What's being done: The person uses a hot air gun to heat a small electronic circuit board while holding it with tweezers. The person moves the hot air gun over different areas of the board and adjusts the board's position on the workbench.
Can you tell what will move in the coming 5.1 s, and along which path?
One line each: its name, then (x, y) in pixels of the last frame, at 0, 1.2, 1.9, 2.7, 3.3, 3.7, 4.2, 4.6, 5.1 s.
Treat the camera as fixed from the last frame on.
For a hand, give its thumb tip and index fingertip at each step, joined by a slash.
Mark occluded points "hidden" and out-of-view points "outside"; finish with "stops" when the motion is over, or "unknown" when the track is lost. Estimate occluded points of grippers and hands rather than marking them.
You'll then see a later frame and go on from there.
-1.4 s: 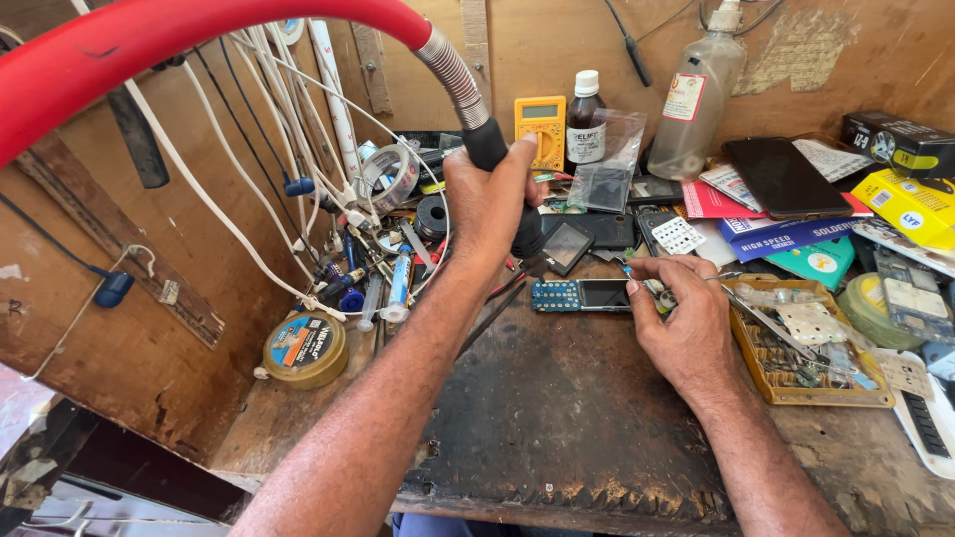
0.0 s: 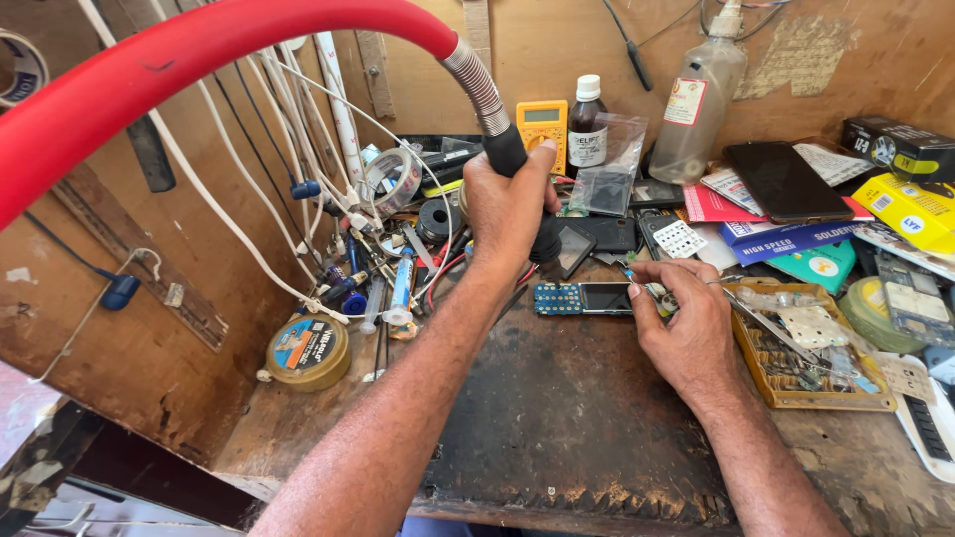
hot air gun with red hose: (504, 151) (501, 150) (497, 150) (519, 146) (483, 148) (516, 143) (494, 145) (483, 148) (503, 145)
left hand: (548, 144)/(552, 178) (546, 144)/(545, 174) (542, 142)/(542, 175) (564, 138)/(563, 171) (529, 143)/(528, 179) (563, 138)/(563, 165) (540, 140)/(540, 167) (529, 138)/(528, 178) (548, 139)/(545, 167)

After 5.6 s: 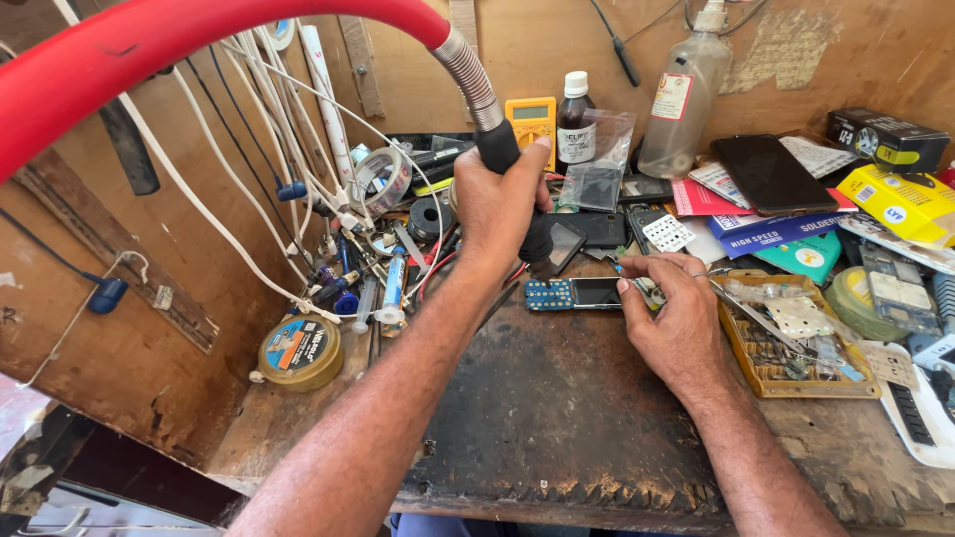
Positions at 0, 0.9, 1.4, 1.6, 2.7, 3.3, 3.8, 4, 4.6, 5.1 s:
hot air gun with red hose: (497, 146) (475, 145) (463, 140) (472, 141) (477, 152) (488, 155) (494, 147) (492, 163) (492, 158) (501, 156)
left hand: (544, 140)/(542, 178) (523, 141)/(522, 178) (511, 135)/(508, 173) (523, 134)/(523, 176) (525, 139)/(524, 182) (535, 145)/(535, 187) (542, 133)/(542, 172) (545, 150)/(540, 192) (539, 143)/(542, 184) (549, 142)/(549, 186)
right hand: (623, 285)/(624, 264) (596, 317)/(603, 266) (594, 312)/(598, 239) (592, 305)/(605, 227) (593, 302)/(623, 213) stops

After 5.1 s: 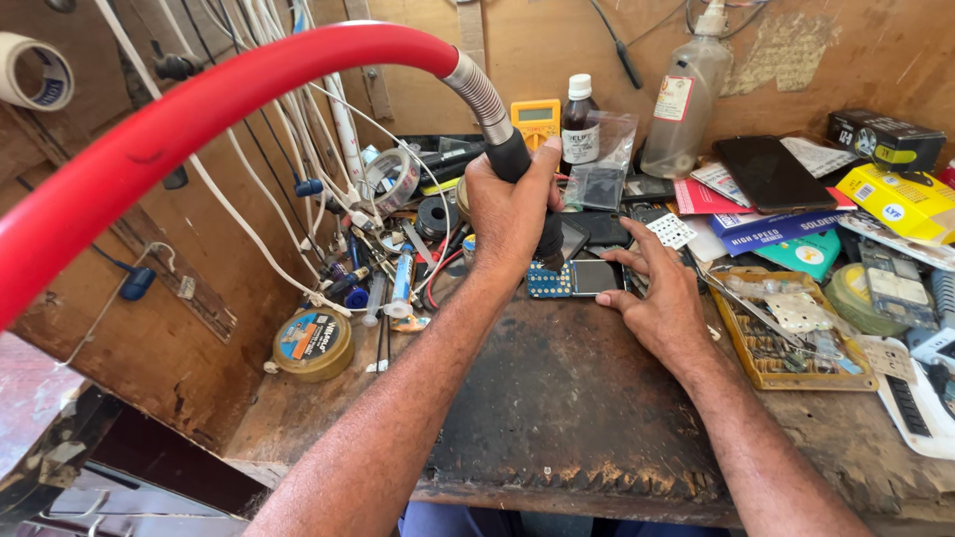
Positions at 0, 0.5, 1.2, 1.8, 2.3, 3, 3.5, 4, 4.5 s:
hot air gun with red hose: (507, 155) (509, 147) (513, 150) (511, 174) (494, 176) (469, 163) (481, 160) (501, 164) (497, 161)
left hand: (554, 141)/(554, 184) (557, 128)/(559, 168) (561, 134)/(561, 176) (561, 161)/(558, 201) (542, 159)/(539, 200) (515, 148)/(512, 181) (529, 142)/(528, 180) (546, 151)/(546, 187) (544, 145)/(546, 184)

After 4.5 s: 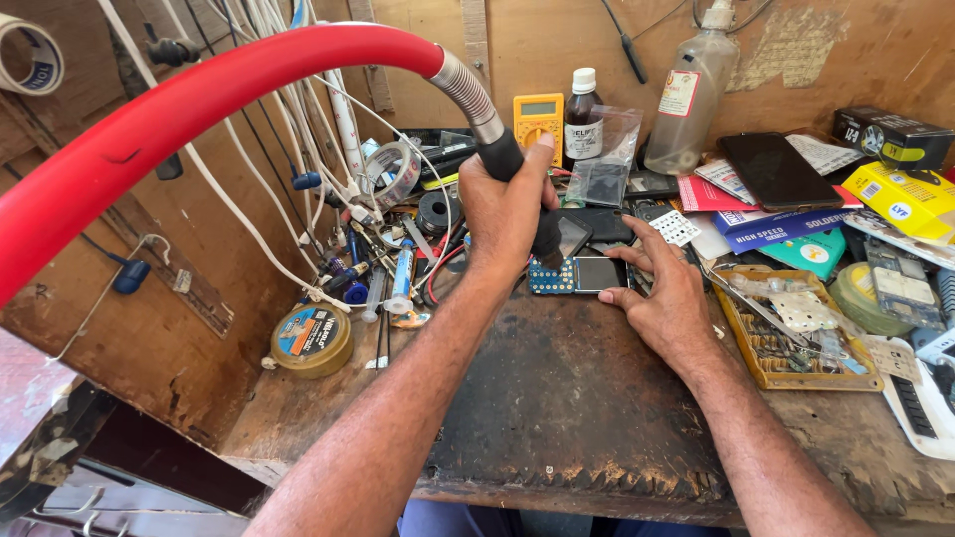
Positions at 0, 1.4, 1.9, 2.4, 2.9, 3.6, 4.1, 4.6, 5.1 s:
hot air gun with red hose: (500, 155) (503, 150) (499, 159) (491, 161) (508, 157) (503, 146) (480, 155) (481, 155) (491, 156)
left hand: (547, 139)/(549, 179) (547, 139)/(550, 182) (544, 139)/(539, 176) (534, 136)/(532, 180) (554, 142)/(551, 176) (544, 131)/(548, 175) (528, 133)/(521, 174) (530, 142)/(526, 188) (545, 137)/(544, 178)

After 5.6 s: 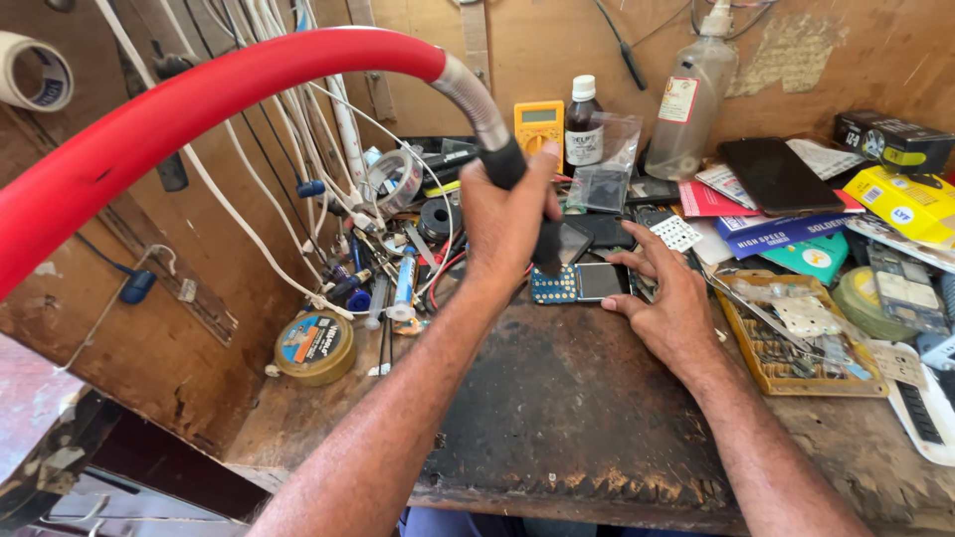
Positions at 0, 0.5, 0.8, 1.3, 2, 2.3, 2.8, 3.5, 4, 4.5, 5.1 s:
hot air gun with red hose: (503, 163) (505, 164) (515, 161) (522, 160) (514, 171) (521, 165) (519, 169) (511, 175) (524, 171) (522, 178) (503, 177)
left hand: (558, 146)/(557, 189) (558, 154)/(555, 193) (567, 145)/(561, 181) (575, 146)/(569, 192) (568, 160)/(561, 204) (573, 150)/(566, 194) (570, 153)/(563, 192) (562, 159)/(558, 200) (572, 156)/(565, 195) (577, 162)/(571, 202) (558, 158)/(553, 196)

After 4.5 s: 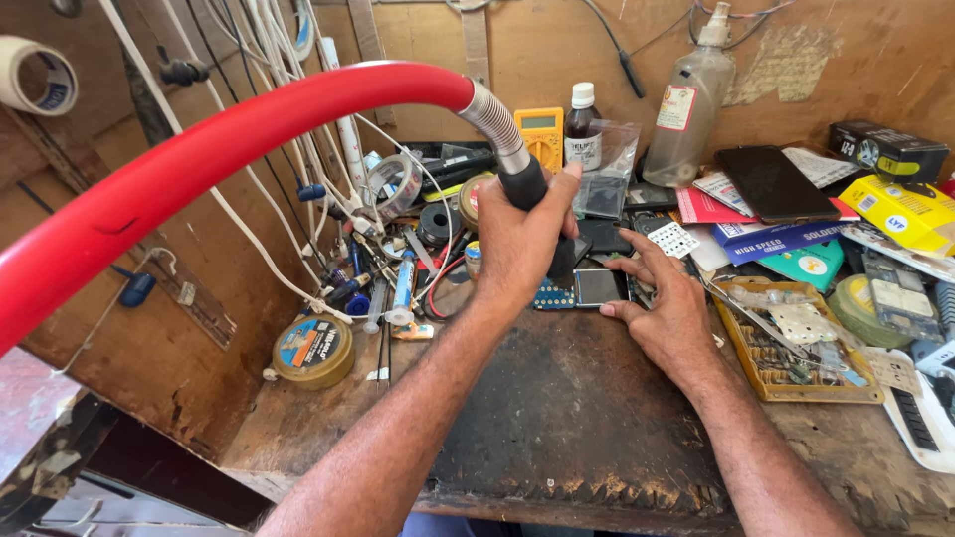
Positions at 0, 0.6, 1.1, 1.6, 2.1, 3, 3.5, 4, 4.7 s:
hot air gun with red hose: (522, 183) (503, 183) (507, 180) (530, 190) (513, 187) (522, 172) (522, 182) (523, 196) (489, 204)
left hand: (576, 168)/(570, 208) (558, 164)/(553, 202) (549, 164)/(549, 197) (576, 173)/(562, 207) (569, 166)/(558, 209) (574, 156)/(564, 198) (574, 164)/(564, 205) (575, 180)/(565, 219) (544, 185)/(528, 223)

